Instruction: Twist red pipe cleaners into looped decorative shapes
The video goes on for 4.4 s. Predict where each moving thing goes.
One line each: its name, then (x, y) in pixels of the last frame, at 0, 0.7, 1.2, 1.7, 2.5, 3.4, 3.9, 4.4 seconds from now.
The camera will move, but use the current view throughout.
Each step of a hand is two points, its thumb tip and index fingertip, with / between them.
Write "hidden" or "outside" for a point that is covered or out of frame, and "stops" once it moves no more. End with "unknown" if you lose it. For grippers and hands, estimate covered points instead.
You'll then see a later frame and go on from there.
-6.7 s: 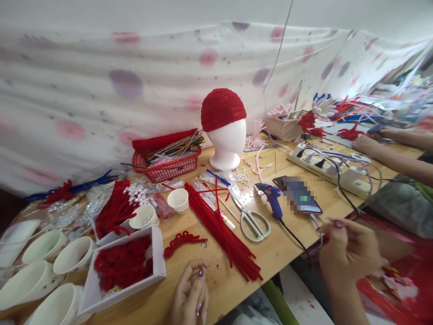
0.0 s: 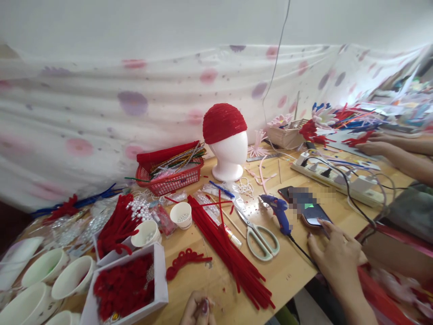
thin silver wire: hidden hidden hidden (229, 298) (222, 276) (236, 273) (222, 292) (269, 251)
right hand: (312, 232)/(318, 221) (337, 237)/(337, 236) (219, 286)/(232, 322) (229, 279)/(242, 323) (223, 265)/(237, 300) (237, 260)/(255, 297) (226, 274)/(249, 313) (264, 240)/(283, 274)

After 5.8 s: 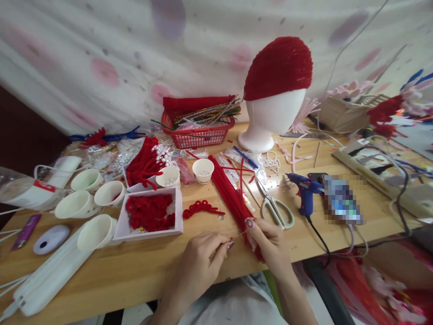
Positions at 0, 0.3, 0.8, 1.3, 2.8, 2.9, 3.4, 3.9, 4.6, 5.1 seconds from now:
looped red pipe cleaner: (202, 208) (202, 208) (198, 210) (194, 205) (202, 222) (202, 222) (202, 222) (202, 222) (208, 218) (214, 221)
thin silver wire: (242, 234) (249, 228) (255, 224) (263, 221) hidden (220, 214) (226, 248) (233, 250) (253, 217) (248, 218)
left hand: (226, 242)/(231, 252) (219, 209)/(222, 211) (213, 211)/(211, 211) (207, 211)/(209, 212) (206, 255)/(213, 251) (217, 265)/(220, 260) (235, 284)/(242, 278) (208, 278)/(216, 282) (199, 224)/(203, 220) (208, 224)/(210, 220)
right hand: (246, 221)/(254, 247) (257, 212)/(256, 230) (260, 209)/(263, 227) (260, 207)/(263, 226) unknown

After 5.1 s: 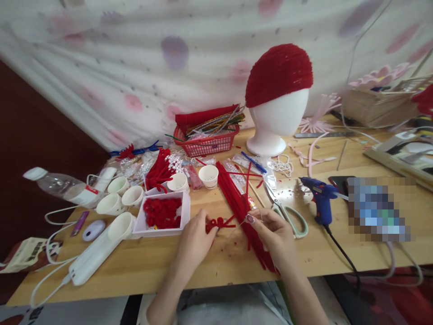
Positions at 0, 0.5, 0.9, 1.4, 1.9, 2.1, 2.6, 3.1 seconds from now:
looped red pipe cleaner: (216, 223) (214, 227) (200, 229) (194, 226) (214, 213) (215, 203) (209, 203) (209, 203)
thin silver wire: (245, 220) (248, 208) (236, 205) (234, 199) (242, 212) (250, 213) (264, 209) (249, 210)
left hand: (212, 227)/(213, 223) (223, 212)/(220, 218) (217, 213)/(215, 218) (211, 211)/(212, 219) (209, 226)/(220, 217) (221, 230)/(229, 218) (231, 232)/(234, 217) (219, 225)/(223, 210)
right hand: (248, 215)/(249, 218) (236, 206)/(240, 202) (225, 205)/(230, 200) (231, 196)/(234, 194) (247, 204)/(247, 202) (258, 203)/(255, 203) (275, 200)/(272, 198) (260, 200)/(259, 206)

